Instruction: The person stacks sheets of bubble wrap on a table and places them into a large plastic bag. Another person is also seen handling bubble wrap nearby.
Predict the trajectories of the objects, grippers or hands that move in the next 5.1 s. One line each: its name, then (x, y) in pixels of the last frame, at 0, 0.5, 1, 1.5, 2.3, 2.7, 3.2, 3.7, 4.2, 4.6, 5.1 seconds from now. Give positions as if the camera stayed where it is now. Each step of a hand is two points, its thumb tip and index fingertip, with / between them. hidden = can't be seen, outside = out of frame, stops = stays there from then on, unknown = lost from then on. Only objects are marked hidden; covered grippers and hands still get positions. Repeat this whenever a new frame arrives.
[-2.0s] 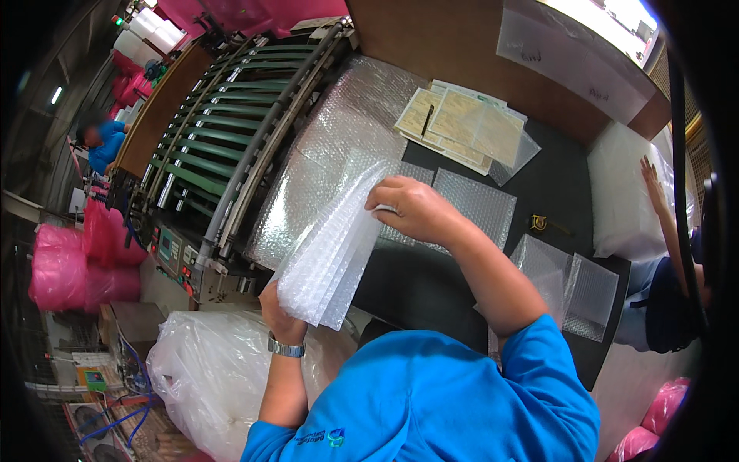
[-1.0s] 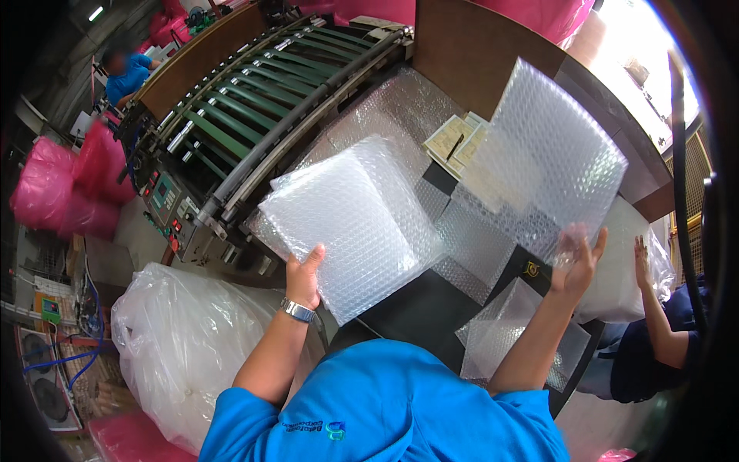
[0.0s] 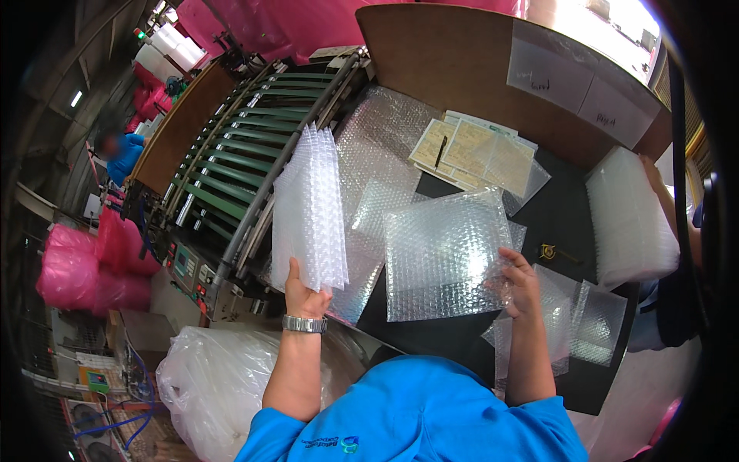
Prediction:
stack of bubble wrap sheets: (309, 210) (310, 206) (318, 214) (331, 223) (337, 239) (342, 234) (420, 245) (515, 292) (501, 279) stops
clear bubble wrap sheets: (446, 254) (432, 262) (402, 271) (389, 270) (422, 284) (424, 293) (469, 277) (638, 326) (526, 325) (402, 314) (218, 344)
left hand: (290, 257)/(314, 252) (290, 258)/(311, 251) (296, 269)/(317, 258) (305, 270)/(333, 260) (318, 290)/(314, 271) (304, 302)/(313, 271) (338, 260)/(356, 252) (486, 286)/(474, 269) (439, 270)/(458, 256) (345, 343)/(350, 310) (223, 406)/(221, 375)
right hand: (504, 268)/(501, 252) (490, 275)/(484, 258) (455, 275)/(441, 272) (427, 280)/(412, 274) (421, 258)/(429, 250) (430, 256)/(420, 251) (488, 279)/(485, 266) (622, 389)/(645, 383) (583, 347)/(592, 317) (473, 276)/(458, 247) (264, 331)/(257, 282)

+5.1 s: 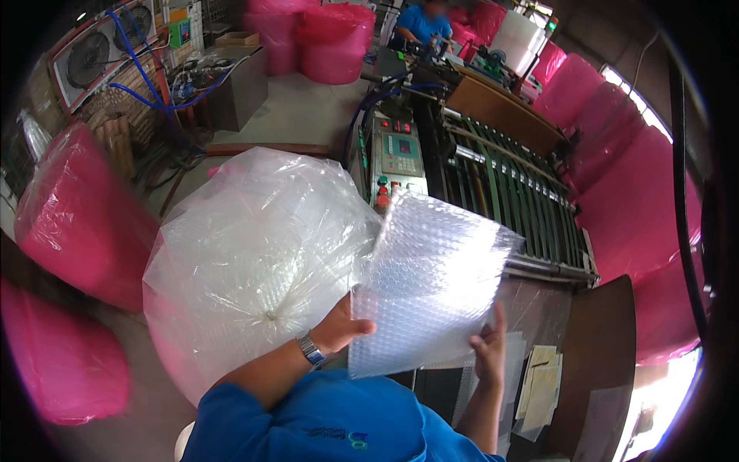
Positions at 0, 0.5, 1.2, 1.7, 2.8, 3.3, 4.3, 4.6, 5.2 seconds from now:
clear bubble wrap sheets: (427, 283) (404, 270) (398, 273) (337, 236) hidden hidden hidden hidden hidden
large clear plastic bag: (260, 266) (260, 266) (252, 266) (265, 276) (273, 249) (318, 286) (317, 262) stops
stack of bubble wrap sheets: (491, 370) (491, 370) (491, 370) (491, 370) (491, 370) (491, 370) (468, 383) (477, 373) (467, 382)
left hand: (371, 326)/(381, 290) (355, 318)/(358, 283) (274, 258)/(267, 247) (233, 274)/(251, 251) (294, 279)/(292, 261) (321, 247)/(324, 219) (485, 355)/(495, 341) (474, 347)/(486, 324) (477, 360)/(479, 333)
right hand: (471, 339)/(494, 308) (449, 307)/(448, 292) (437, 307)/(433, 289) (373, 249)/(364, 220) (382, 366)/(385, 357) (436, 406)/(442, 400) (474, 439)/(474, 449) (476, 413)/(475, 421) (473, 405)/(478, 409)

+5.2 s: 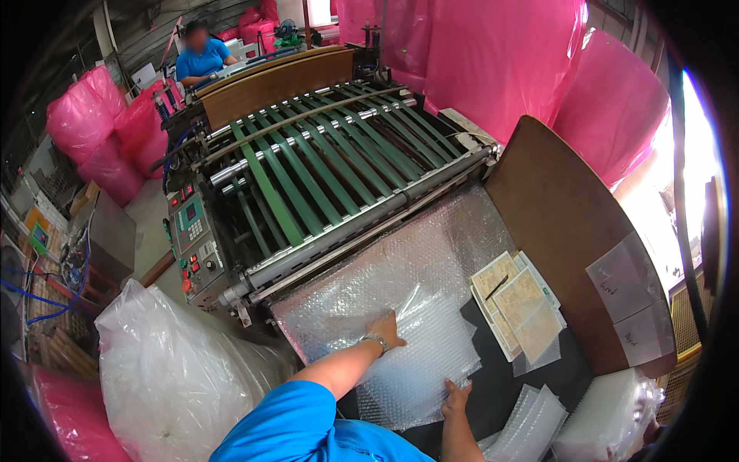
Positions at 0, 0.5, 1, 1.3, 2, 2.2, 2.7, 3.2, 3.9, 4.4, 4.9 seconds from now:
stack of bubble wrap sheets: (421, 364) (413, 400) (389, 397) (401, 395) (417, 403) (411, 408) (407, 373) (401, 405) (395, 407) (399, 409) (442, 396)
left hand: (406, 344)/(392, 314) (384, 400)/(384, 386) (358, 403)/(358, 385) (361, 409)/(361, 384) (367, 415)/(371, 387) (371, 412)/(374, 392) (366, 392)/(368, 383) (355, 391)/(339, 378) (342, 406)/(336, 389) (380, 404)/(376, 390) (433, 380)/(429, 359)
right hand: (446, 382)/(462, 376) (431, 433)/(437, 418) (422, 416)/(428, 405) (430, 417)/(436, 399) (446, 425)/(460, 400) (453, 419)/(475, 392) (436, 417)/(426, 404) (422, 429)/(431, 413) (424, 428)/(428, 419) (421, 428)/(426, 416) (443, 421)/(443, 412)

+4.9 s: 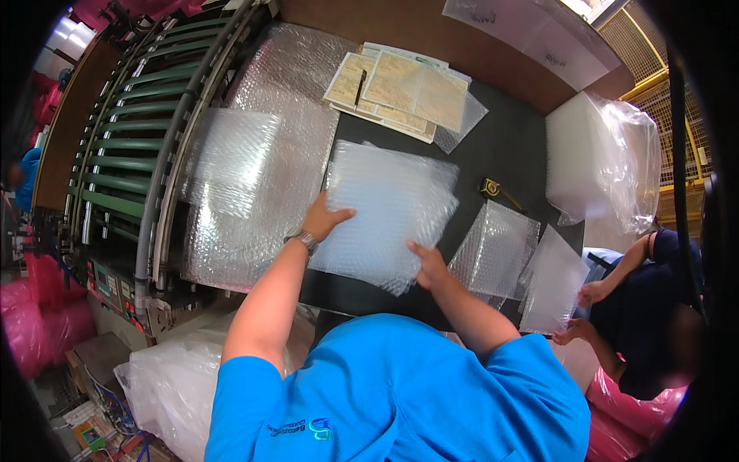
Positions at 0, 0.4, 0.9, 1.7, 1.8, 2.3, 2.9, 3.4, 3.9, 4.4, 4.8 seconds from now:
stack of bubble wrap sheets: (381, 222) (399, 224) (408, 222) (416, 245) (407, 242) (382, 249) (379, 269) (378, 264) (378, 264) (370, 253) (344, 250)
left hand: (354, 214)/(339, 198) (378, 211)/(352, 198) (390, 204)/(369, 186) (366, 267)/(353, 221) (365, 271)/(354, 230) (354, 301)/(337, 266) (345, 311)/(320, 279) (341, 295)/(333, 277) (339, 300)/(337, 283) (337, 301)/(320, 278) (312, 285)/(300, 266)
right hand: (408, 245)/(404, 235) (416, 256)/(409, 254) (423, 253)/(417, 254) (448, 256)/(447, 227) (437, 259)/(434, 228) (419, 271)/(416, 232) (428, 283)/(415, 244) (412, 280)/(404, 252) (406, 268)/(403, 238) (404, 265)/(400, 238) (389, 261)/(387, 224)

